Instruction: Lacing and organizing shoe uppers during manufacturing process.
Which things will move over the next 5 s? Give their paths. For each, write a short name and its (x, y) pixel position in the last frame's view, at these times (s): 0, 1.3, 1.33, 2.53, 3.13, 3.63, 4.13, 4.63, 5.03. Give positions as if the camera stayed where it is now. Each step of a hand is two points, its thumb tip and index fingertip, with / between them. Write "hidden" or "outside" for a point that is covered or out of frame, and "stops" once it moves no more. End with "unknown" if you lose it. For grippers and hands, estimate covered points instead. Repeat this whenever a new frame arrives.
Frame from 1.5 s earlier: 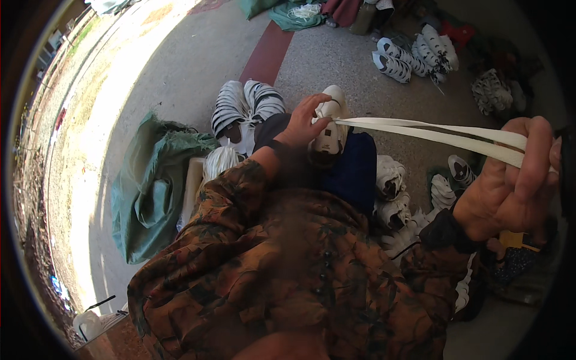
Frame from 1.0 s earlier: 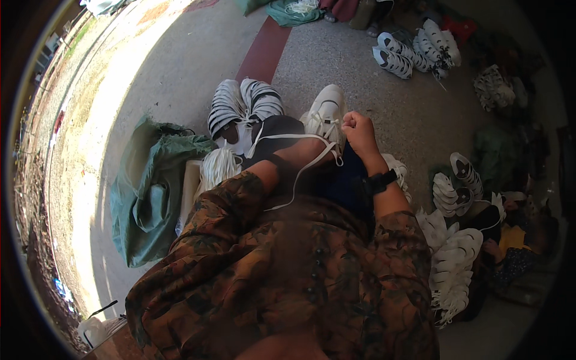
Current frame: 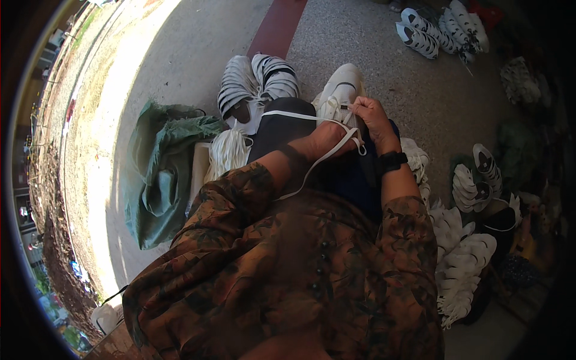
flat white shoelace: (346, 134) (341, 155) (342, 155) (347, 155) (336, 124) (333, 113) (348, 106) (343, 106) (341, 105)
left hand: (351, 145)/(353, 142) (362, 194)/(359, 180) (361, 192)/(359, 176) (359, 207)/(355, 194) (235, 133)/(240, 151) (249, 138)/(241, 132) (336, 118)/(335, 97) (281, 103)/(286, 100) (180, 135)/(181, 134)
right hand: (350, 106)/(355, 113) (357, 97)/(359, 108) (360, 100)/(362, 111) (369, 138)/(360, 129) (423, 124)/(417, 129) (393, 157)/(400, 148) (347, 123)/(353, 105) (395, 129)/(394, 130) (464, 184)/(465, 186)

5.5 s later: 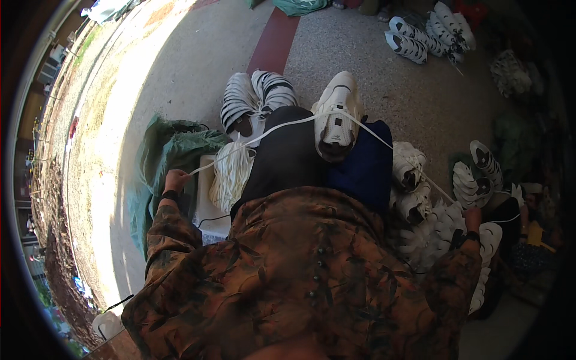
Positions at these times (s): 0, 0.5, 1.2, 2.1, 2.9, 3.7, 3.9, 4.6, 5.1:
flat white shoelace: (336, 111) (339, 110) (338, 109) (340, 108) (333, 110) (344, 107) (347, 107) (335, 114) (341, 109)
left hand: (189, 173)/(188, 175) (319, 122)/(318, 125) (325, 111)/(323, 114) (328, 113)/(323, 112) (326, 115)/(325, 113) (340, 124)/(340, 123) (342, 123)/(341, 119) (180, 161)/(178, 161) (319, 112)/(316, 112)
right hand: (465, 207)/(466, 211) (356, 125)/(361, 127) (351, 111)/(355, 112) (352, 120)/(353, 117) (338, 117)/(338, 116) (368, 110)/(371, 114) (367, 109)/(368, 115) (458, 194)/(453, 199) (357, 116)/(358, 117)

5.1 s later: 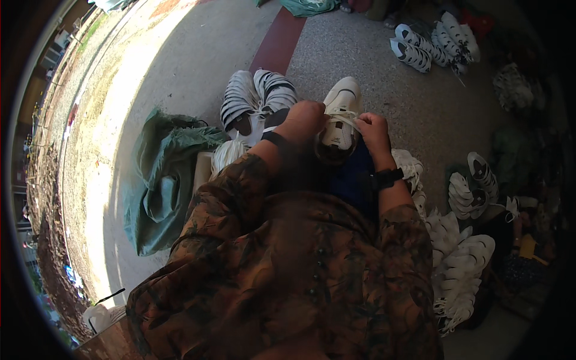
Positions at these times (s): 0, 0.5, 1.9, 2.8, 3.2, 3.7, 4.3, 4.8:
left hand: (320, 116)/(317, 115) (327, 114)/(324, 112) (313, 112)/(312, 105) (315, 119)/(310, 118) (220, 133)/(220, 134) (185, 166)/(182, 168) (324, 117)/(320, 122) (326, 116)/(323, 120)
right hand: (358, 122)/(359, 123) (354, 115)/(352, 114) (363, 134)/(368, 132) (362, 127)/(362, 129) (430, 175)/(430, 175) (436, 218)/(437, 219) (357, 124)/(361, 128) (351, 122)/(357, 126)

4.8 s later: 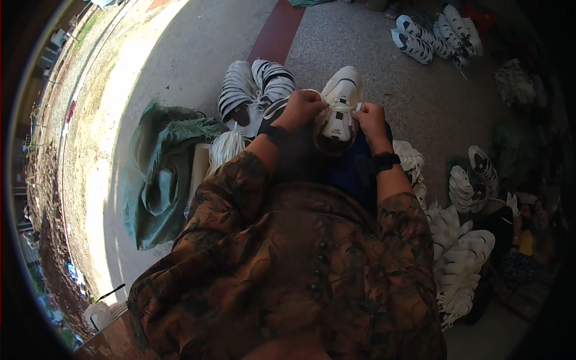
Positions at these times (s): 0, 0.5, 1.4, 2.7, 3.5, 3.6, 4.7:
flat white shoelace: (340, 106) (342, 107) (347, 104) (352, 108) stops
left hand: (325, 106)/(322, 110) (326, 107)/(322, 108) (320, 110)/(323, 109) (343, 115)/(343, 113) (332, 125)/(333, 127) (332, 123)/(332, 125) (326, 117)/(322, 117)
right hand: (351, 112)/(358, 117) (352, 122)/(354, 117) (327, 115)/(329, 112) (350, 123)/(353, 124) (344, 128)/(338, 122) (345, 127)/(340, 121) (357, 138)/(356, 147)

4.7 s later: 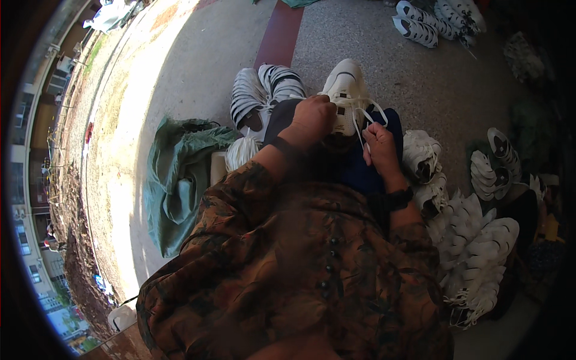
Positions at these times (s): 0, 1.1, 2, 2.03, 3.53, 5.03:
left hand: (331, 114)/(327, 115) (332, 113)/(332, 111) (345, 120)/(348, 117) (346, 120)/(349, 116) (319, 79)/(320, 82) (334, 119)/(334, 113)
right hand: (363, 132)/(364, 141) (358, 134)/(360, 142) (360, 135)/(360, 141) (360, 134)/(361, 140) (356, 116)/(357, 119) (352, 111)/(352, 110)

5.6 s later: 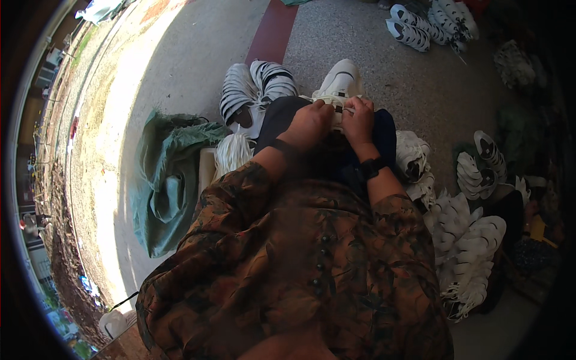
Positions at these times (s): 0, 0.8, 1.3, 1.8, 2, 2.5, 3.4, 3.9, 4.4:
left hand: (329, 121)/(329, 115) (330, 116)/(328, 113) (321, 98)/(322, 100) (203, 105)/(202, 111) (252, 105)/(245, 93) (327, 100)/(325, 96) (315, 100)/(306, 95) (293, 105)/(291, 99) (330, 114)/(327, 102)
right hand: (347, 110)/(347, 108) (343, 112)/(345, 110) (352, 98)/(355, 98) (439, 152)/(437, 154) (412, 133)/(414, 129) (360, 102)/(359, 101) (368, 111)/(370, 111) (389, 124)/(393, 120) (355, 105)/(357, 104)

